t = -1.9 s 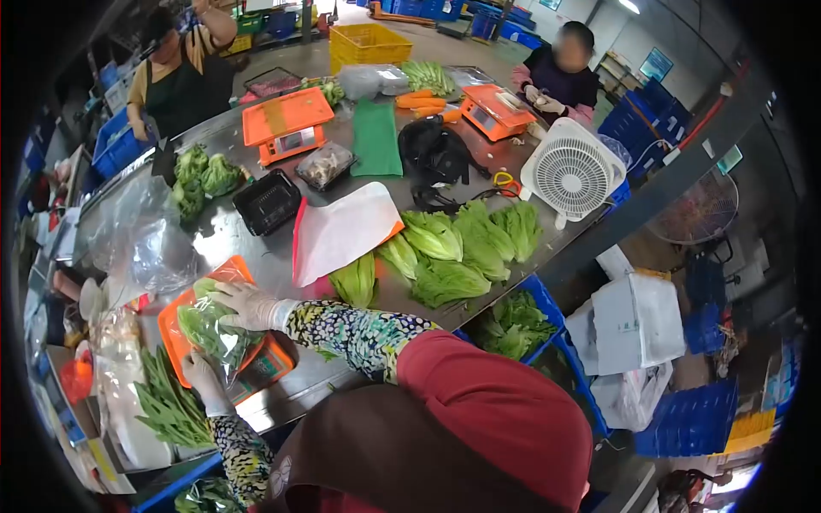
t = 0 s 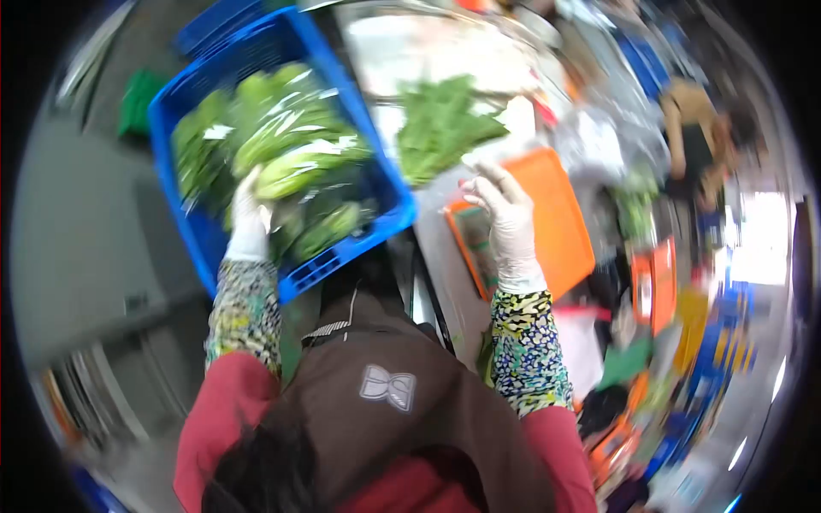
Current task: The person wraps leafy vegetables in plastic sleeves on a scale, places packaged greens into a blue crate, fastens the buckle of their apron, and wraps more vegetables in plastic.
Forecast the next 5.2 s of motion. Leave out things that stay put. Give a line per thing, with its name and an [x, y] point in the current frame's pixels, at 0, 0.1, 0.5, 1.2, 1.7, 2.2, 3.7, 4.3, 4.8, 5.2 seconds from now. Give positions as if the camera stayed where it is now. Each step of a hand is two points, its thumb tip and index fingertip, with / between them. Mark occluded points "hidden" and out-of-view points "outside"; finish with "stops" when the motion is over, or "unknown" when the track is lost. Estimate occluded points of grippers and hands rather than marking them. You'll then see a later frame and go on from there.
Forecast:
white, orange and red wrapping sheet: [581, 349] [581, 349] [581, 349] [557, 219] stops
large romaine lettuce head: [549, 362] [549, 362] [549, 362] [549, 362] [555, 354] [576, 390] [558, 209] [545, 198] stops
smaller romaine lettuce head: [494, 342] [494, 342] [494, 342] [494, 342] [494, 342] [494, 342] [520, 362] [628, 261] [586, 241] [586, 241]
left hand: [266, 188]/[262, 170] [272, 177]/[275, 164] [431, 107]/[417, 75] [567, 331]/[594, 334] [548, 261]/[567, 250] [557, 370]/[559, 356] [570, 197]/[569, 171] [524, 207]/[521, 175] [471, 173]/[464, 138] [491, 202]/[497, 174]
right hand: [486, 184]/[482, 165] [533, 237]/[531, 221] [559, 369]/[579, 367] [522, 262]/[527, 253] [550, 356]/[556, 375] [575, 417]/[578, 388] [527, 378]/[533, 370] [627, 275]/[628, 266] [598, 267]/[609, 274] [583, 282]/[593, 276]

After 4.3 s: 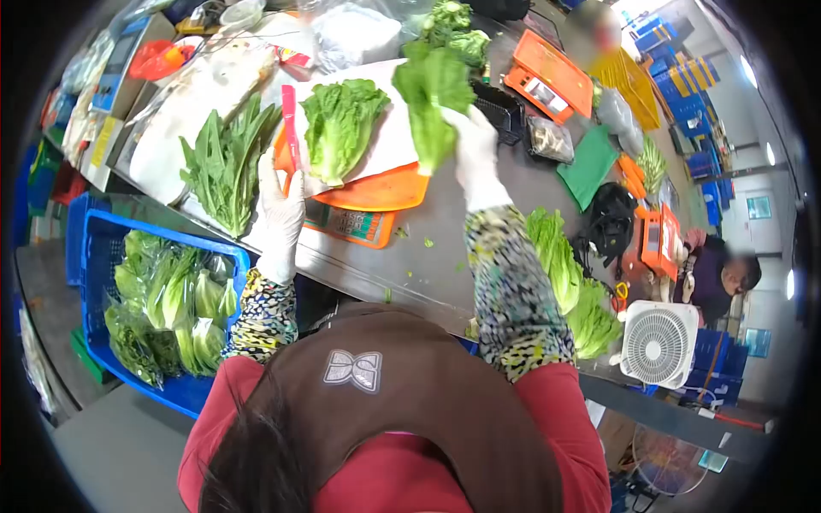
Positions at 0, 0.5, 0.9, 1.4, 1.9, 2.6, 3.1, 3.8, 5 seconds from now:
white, orange and red wrapping sheet: [378, 128] [378, 128] [367, 128] [358, 172] [372, 180] [380, 188] [351, 211] [355, 263] [435, 311]
large romaine lettuce head: [340, 126] [340, 126] [340, 126] [345, 136] [368, 131] [370, 142] [372, 168] [380, 230] [417, 262]
smaller romaine lettuce head: [432, 100] [390, 125] [390, 125] [366, 193] hidden hidden hidden hidden hidden
left hand: [295, 171]/[271, 152] [232, 201]/[206, 186] [256, 207]/[235, 187] [360, 253]/[361, 229] [336, 178]/[333, 171] [292, 144]/[287, 128] [319, 198]/[334, 196] [227, 184]/[234, 175] outside
right hand: [444, 113]/[444, 101] [444, 125]/[469, 118] [435, 156]/[445, 139] [361, 126]/[346, 101] [324, 113]/[345, 126] [359, 187]/[359, 120] [361, 188]/[365, 149] [367, 298]/[376, 209] [447, 333]/[444, 253]

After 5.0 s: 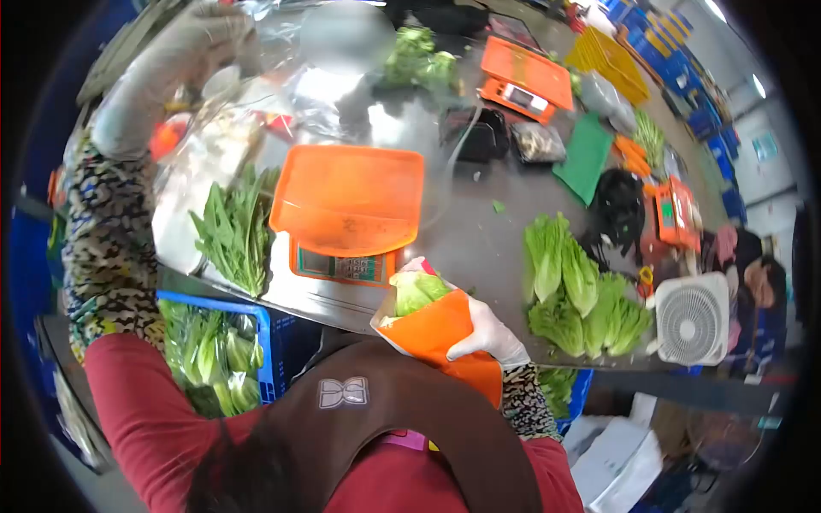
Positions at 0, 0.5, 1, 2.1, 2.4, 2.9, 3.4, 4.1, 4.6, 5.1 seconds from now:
white, orange and red wrapping sheet: [439, 336] [465, 330] [464, 338] [478, 346] [476, 347] [454, 328] [431, 314] [421, 320] [415, 321] [426, 315]
large romaine lettuce head: [418, 292] [462, 287] [454, 283] [469, 301] [468, 301] [446, 282] [411, 270] [388, 274] [384, 278] [409, 268]
clear plastic sleeve: [359, 109] [378, 155] hidden [352, 196] [358, 209] [363, 209] [357, 207] [363, 199] [374, 205] [362, 205]
left hand: [240, 24]/[244, 32] [282, 132]/[286, 125] [341, 158]/[360, 135] [363, 214]/[361, 212] [356, 227]/[350, 222] [375, 247]/[368, 246] [371, 242]/[367, 243] [370, 249]/[371, 245] [369, 256]/[370, 250] [337, 251]/[337, 249]
right hand: [447, 354]/[434, 279] [473, 351]/[479, 283] [463, 354]/[469, 284] [492, 367]/[482, 298] [487, 367]/[481, 296] [468, 346]/[466, 273] [443, 328]/[448, 253] [430, 322]/[427, 246] [426, 325]/[422, 253] [438, 323]/[442, 265]

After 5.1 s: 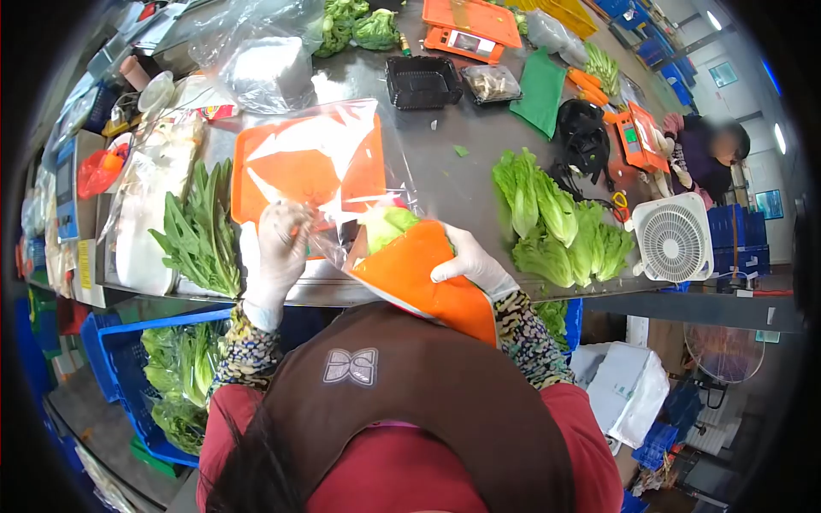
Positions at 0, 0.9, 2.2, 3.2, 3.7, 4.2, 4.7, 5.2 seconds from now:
white, orange and red wrapping sheet: [417, 272] [421, 266] [355, 235] [332, 221] [355, 202] [530, 279] [542, 290] [492, 283]
large romaine lettuce head: [389, 227] [408, 218] [358, 141] [323, 177] [383, 157] [530, 269] hidden hidden
smaller romaine lettuce head: hidden hidden hidden hidden [302, 170] [507, 272] hidden hidden
clear plastic sleeve: [327, 173] [345, 185] [293, 108] [305, 176] [348, 177] [530, 241] [522, 288] [496, 321]
left hand: [311, 227]/[310, 224] [447, 292]/[466, 276] [304, 216]/[286, 175] [296, 216]/[277, 198] [243, 189]/[266, 193] [388, 248]/[415, 263] [504, 246]/[508, 272] [502, 256]/[513, 278]
right hand: [432, 277]/[421, 217] [436, 257]/[462, 202] [375, 198]/[366, 174] [357, 211]/[361, 213] [426, 104]/[423, 105] [569, 165]/[564, 171] [543, 261]/[532, 263] [505, 267]/[506, 253]

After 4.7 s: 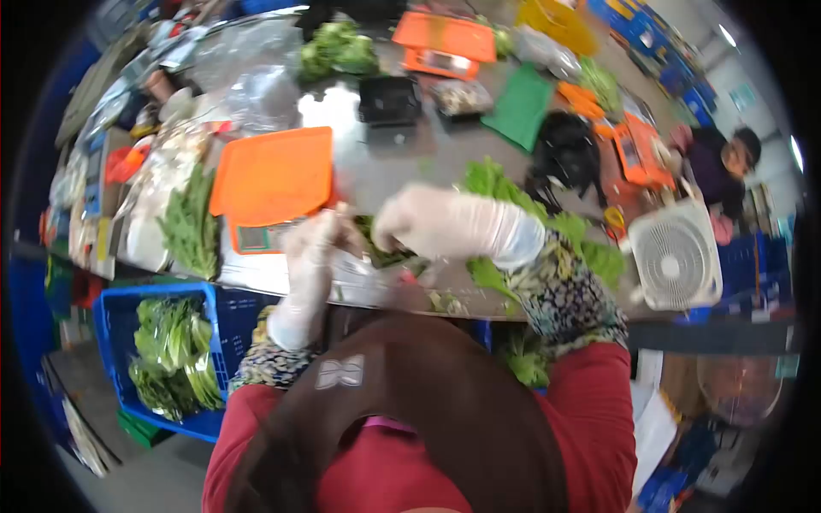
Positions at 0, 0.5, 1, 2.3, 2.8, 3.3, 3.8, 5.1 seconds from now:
white, orange and red wrapping sheet: [400, 269] [384, 259] [411, 196] [448, 187] stops
large romaine lettuce head: hidden hidden hidden [335, 192] [256, 158] [270, 165] [269, 176] [267, 178]
smaller romaine lettuce head: hidden hidden hidden [271, 200] [225, 171] [234, 185] [233, 189] [237, 199]
clear plastic sleeve: [372, 263] [367, 278] [368, 271] [277, 133] [241, 193] [258, 214] [266, 221] [280, 221]
left hand: [333, 212]/[353, 243] [329, 220]/[351, 247] [313, 206]/[341, 229] [124, 79]/[150, 80] [190, 260]/[212, 261] [222, 260]/[232, 275] [230, 287]/[234, 291] [270, 289]/[272, 274]
right hand: [405, 239]/[393, 241] [385, 252]/[394, 239] [467, 141]/[464, 120] [345, 24]/[323, 32] [282, 165]/[267, 166] [309, 212]/[305, 217] [340, 225]/[342, 218] [287, 308]/[290, 303]

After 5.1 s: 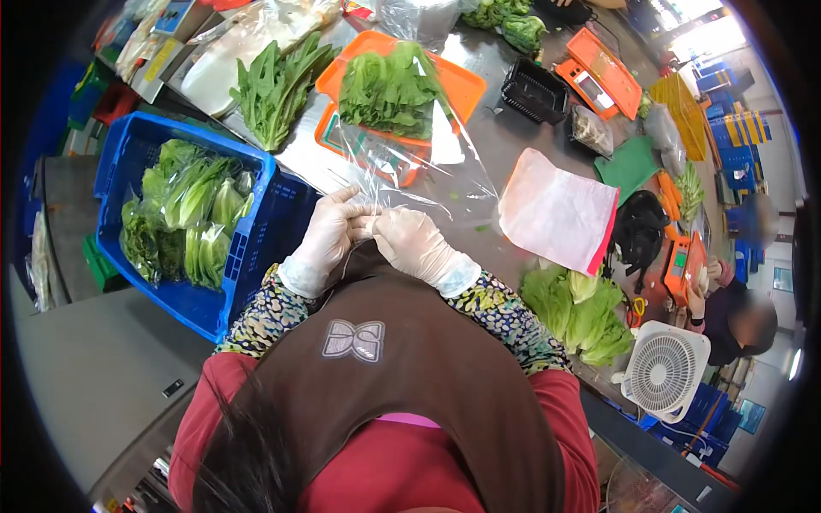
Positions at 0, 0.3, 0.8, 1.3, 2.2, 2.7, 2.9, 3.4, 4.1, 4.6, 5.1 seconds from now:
white, orange and red wrapping sheet: [558, 212] [558, 212] [558, 212] [558, 212] [558, 212] [558, 212] [558, 212] [558, 212] [560, 205] [415, 72] [469, 83]
large romaine lettuce head: [408, 90] [416, 91] [418, 94] [415, 96] [417, 103] [405, 99] [399, 87] [117, 158] hidden hidden hidden
smaller romaine lettuce head: [363, 90] [365, 91] [371, 87] [362, 90] [365, 99] [358, 110] [372, 117] [129, 190] hidden hidden hidden
clear plastic sleeve: [404, 141] [403, 149] [401, 148] [392, 112] [394, 100] [381, 103] [384, 99] [121, 170] hidden hidden hidden
left hand: [358, 204]/[360, 187] [340, 192]/[335, 173] [300, 186]/[289, 146] [315, 145]/[327, 141] [335, 91]/[329, 83] [329, 78]/[337, 90] [335, 74]/[337, 83] [96, 165]/[97, 159] [150, 87]/[148, 87] [370, 83]/[392, 71] [428, 117]/[440, 102]
right hand: [376, 237]/[382, 233] [423, 284]/[433, 281] [515, 324]/[517, 307] [453, 154]/[447, 149] [462, 94]/[468, 96] [432, 79]/[427, 80] [423, 76]/[407, 80] [312, 78]/[310, 63] [508, 207]/[513, 208] [365, 121]/[362, 116] [572, 288]/[593, 285]

